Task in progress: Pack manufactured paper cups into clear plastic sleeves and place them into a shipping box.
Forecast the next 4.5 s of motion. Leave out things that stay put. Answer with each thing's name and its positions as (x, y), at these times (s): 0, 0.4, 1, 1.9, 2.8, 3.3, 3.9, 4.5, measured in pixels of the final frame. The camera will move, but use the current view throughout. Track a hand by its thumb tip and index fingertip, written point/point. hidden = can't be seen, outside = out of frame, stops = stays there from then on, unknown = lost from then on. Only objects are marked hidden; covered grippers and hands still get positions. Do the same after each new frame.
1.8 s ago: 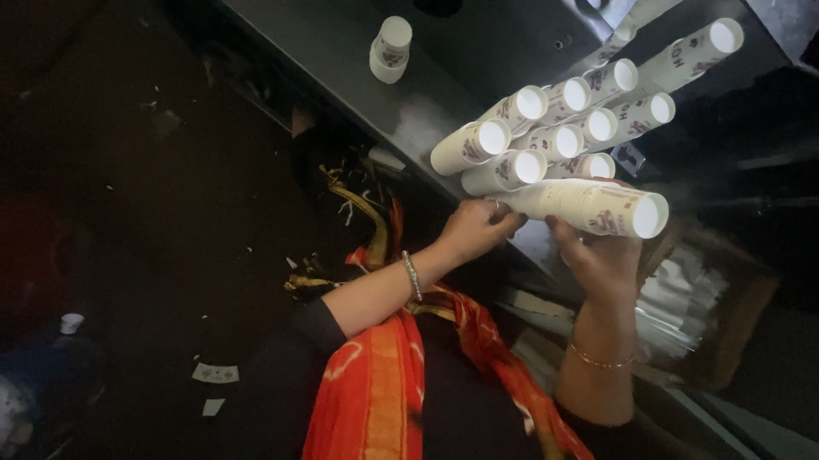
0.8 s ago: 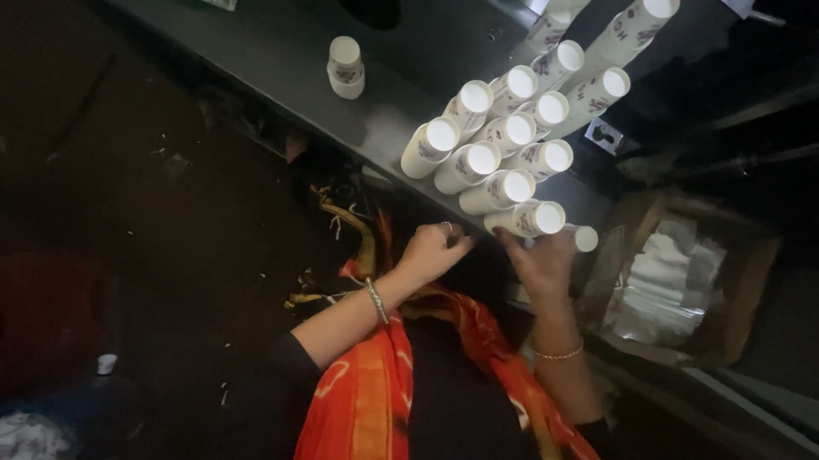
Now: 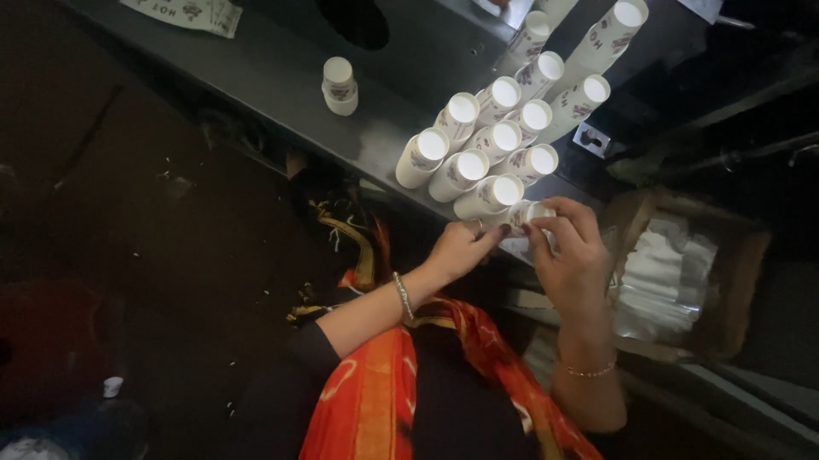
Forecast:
stack of paper cups: (522, 217) (517, 210) (517, 210) (517, 210) (517, 210) (517, 210) (497, 217) (523, 205)
short stack of paper cups: (567, 236) (566, 238) (472, 255) (317, 60) (341, 56) stops
stack of paper cups: (604, 41) (604, 41) (604, 41) (604, 41) (639, 18) (565, 208) (562, 210) (582, 145)
left hand: (506, 229)/(501, 239) (462, 241)/(454, 251) (449, 268)/(455, 272) (378, 224)/(373, 228) (396, 234)/(389, 237) (455, 235)/(473, 227) (475, 236)/(502, 222) (461, 251)/(484, 234)
right hand: (529, 226)/(537, 219) (573, 243)/(586, 236) (469, 269)/(492, 249) (312, 68)/(318, 42) (614, 37)/outside (537, 233)/(560, 192) (529, 232)/(553, 196) (566, 172)/(586, 159)

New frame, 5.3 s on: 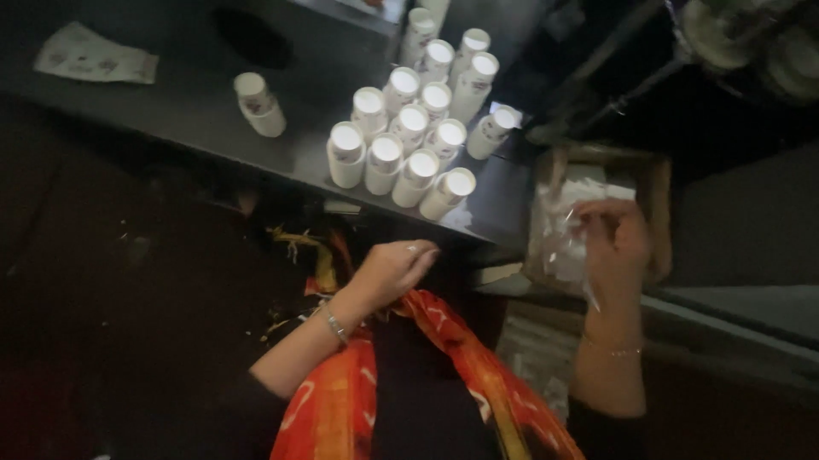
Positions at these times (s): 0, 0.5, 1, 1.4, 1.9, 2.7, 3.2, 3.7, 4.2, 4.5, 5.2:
stack of paper cups: (447, 194) (447, 194) (447, 194) (447, 194) (444, 220) (431, 325) (594, 368) hidden hidden hidden hidden
clear plastic sleeve: (569, 243) (482, 290) (481, 282) (481, 277) (451, 219) (436, 317) (592, 362) hidden hidden hidden hidden
clear plastic sleeve: hidden hidden hidden hidden hidden hidden hidden (568, 221) (492, 275) (436, 273) (445, 296)
left hand: (432, 256)/(434, 248) (461, 267)/(468, 260) (419, 273)/(435, 263) (464, 321)/(469, 316) (413, 234)/(417, 223) (451, 316)/(459, 279) (441, 258)/(446, 257) (431, 260)/(434, 259) (471, 262)/(470, 232) (426, 241)/(427, 252) (432, 294)/(450, 277)
right hand: (587, 210)/(591, 210) (437, 318)/(441, 317) (421, 236)/(425, 235) (437, 247)/(443, 250) (464, 214)/(460, 193) (481, 249)/(484, 248) (579, 301)/(582, 309) (566, 213)/(566, 214) (527, 289)/(522, 285) (463, 247)/(462, 233) (467, 221)/(475, 206)

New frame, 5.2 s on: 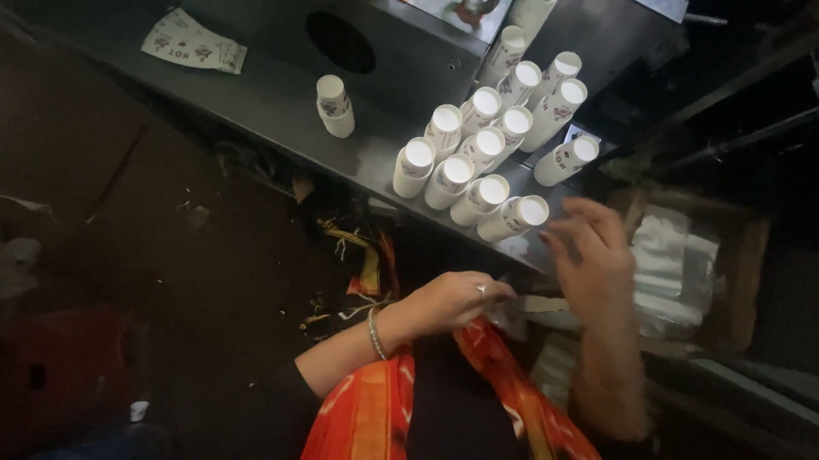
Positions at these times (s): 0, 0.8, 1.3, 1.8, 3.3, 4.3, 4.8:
stack of paper cups: (513, 218) (513, 218) (513, 218) (485, 324) hidden hidden hidden
stack of paper cups: (511, 128) (511, 128) (511, 128) (511, 128) (511, 128) (514, 139) (510, 223)
clear plastic sleeve: (503, 313) (510, 304) (537, 231) (488, 317) hidden hidden hidden
clear plastic sleeve: hidden hidden hidden hidden (666, 248) (470, 339) (480, 334)
left hand: (488, 308)/(511, 294) (507, 347)/(508, 341) (483, 228)/(487, 220) (491, 244)/(499, 238) (511, 275)/(514, 277) (486, 303)/(483, 300) (479, 317)/(493, 311)
right hand: (542, 240)/(555, 227) (503, 267)/(508, 272) (536, 197)/(542, 189) (502, 269)/(505, 263) (659, 251)/(665, 249) (523, 143)/(534, 123) (528, 243)/(538, 223)

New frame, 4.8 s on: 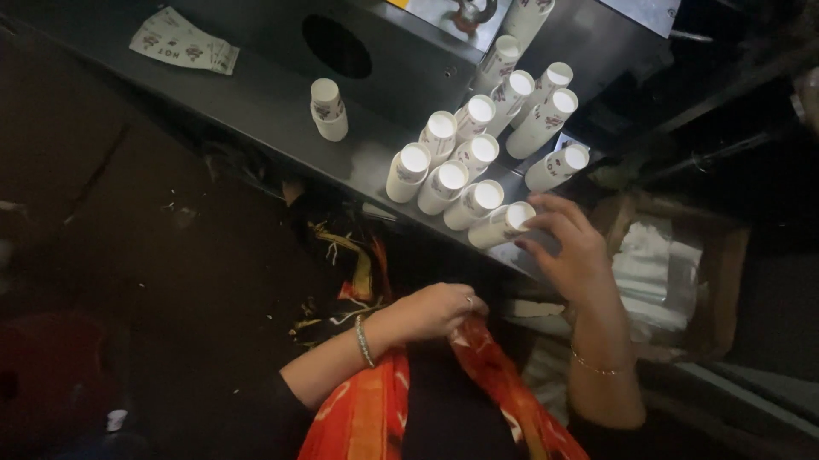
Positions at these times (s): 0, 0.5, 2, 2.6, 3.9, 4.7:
stack of paper cups: (502, 225) (503, 220) (484, 291) (493, 347) hidden hidden
clear plastic sleeve: (471, 335) (494, 315) (483, 295) (496, 341) hidden hidden
clear plastic sleeve: hidden hidden hidden hidden (615, 289) (470, 338)
left hand: (470, 318)/(484, 312) (480, 278)/(494, 261) (468, 254)/(471, 248) (505, 329)/(507, 309) (522, 257)/(527, 251) (483, 300)/(471, 296)
right hand: (519, 244)/(529, 225) (514, 308)/(512, 305) (498, 245)/(498, 240) (544, 304)/(550, 299) (629, 287)/(635, 283) (486, 167)/(490, 151)

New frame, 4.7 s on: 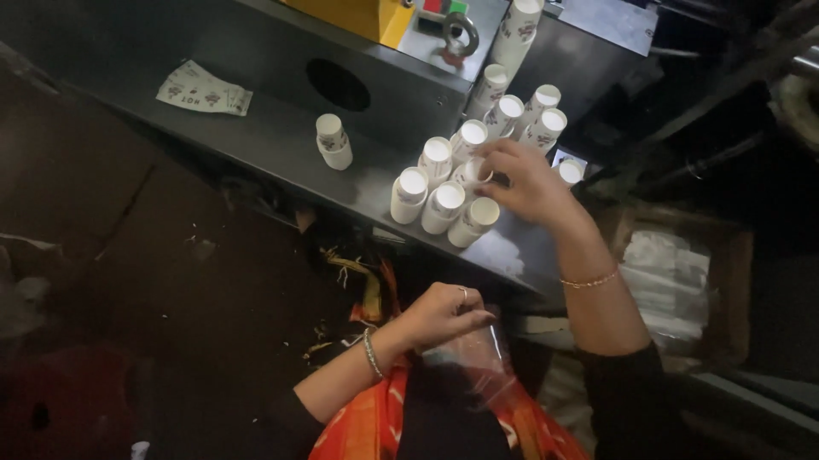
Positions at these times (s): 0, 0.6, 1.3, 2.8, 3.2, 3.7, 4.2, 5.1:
stack of paper cups: (471, 175) (500, 241) (500, 241) (509, 348) (563, 347) hidden hidden hidden
clear plastic sleeve: (480, 358) (486, 370) (519, 366) (516, 338) (565, 344) hidden hidden hidden
clear plastic sleeve: hidden hidden hidden hidden hidden hidden (635, 247) (514, 301)
left hand: (490, 318)/(478, 316) (494, 335)/(503, 323) (504, 333)/(496, 338) (518, 335)/(526, 311) (520, 327)/(525, 316) (493, 293)/(496, 293) (498, 291)/(502, 294) (508, 277)/(510, 277)
right hand: (483, 189)/(485, 174) (521, 258)/(533, 241) (507, 327)/(509, 329) (576, 277)/(578, 274) (568, 368)/(574, 355) (627, 251)/(636, 230) (625, 260)/(631, 248) (525, 305)/(522, 301)

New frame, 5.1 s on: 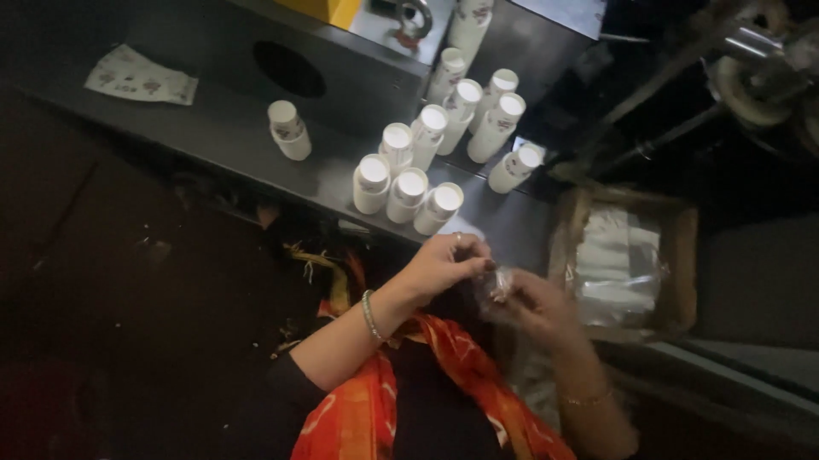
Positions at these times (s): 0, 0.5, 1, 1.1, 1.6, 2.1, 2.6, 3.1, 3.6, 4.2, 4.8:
stack of paper cups: (426, 135) (430, 130) (465, 223) (466, 228) (466, 228) (466, 228) (466, 228) (466, 228) (466, 314) (449, 356) hidden
clear plastic sleeve: (494, 289) (450, 341) (451, 343) (470, 327) (519, 315) (476, 330) (482, 331) (523, 253) (468, 321) (456, 346) hidden
left hand: (488, 265)/(489, 265) (463, 313)/(451, 308) (466, 318)/(465, 314) (465, 323)/(469, 319) (470, 319)/(497, 309) (458, 288)/(471, 277) (468, 304)/(459, 317) (453, 246)/(461, 240) (441, 277)/(443, 267) (479, 348)/(489, 317) (397, 257)/(399, 252)
right hand: (504, 293)/(501, 289) (439, 132)/(440, 116) (484, 240)/(494, 219) (540, 234)/(549, 220) (550, 265)/(554, 251) (484, 336)/(479, 335) (473, 303)/(479, 304) (519, 243)/(516, 219) (473, 255)/(474, 251) (517, 261)/(523, 262) (590, 363)/(598, 363)

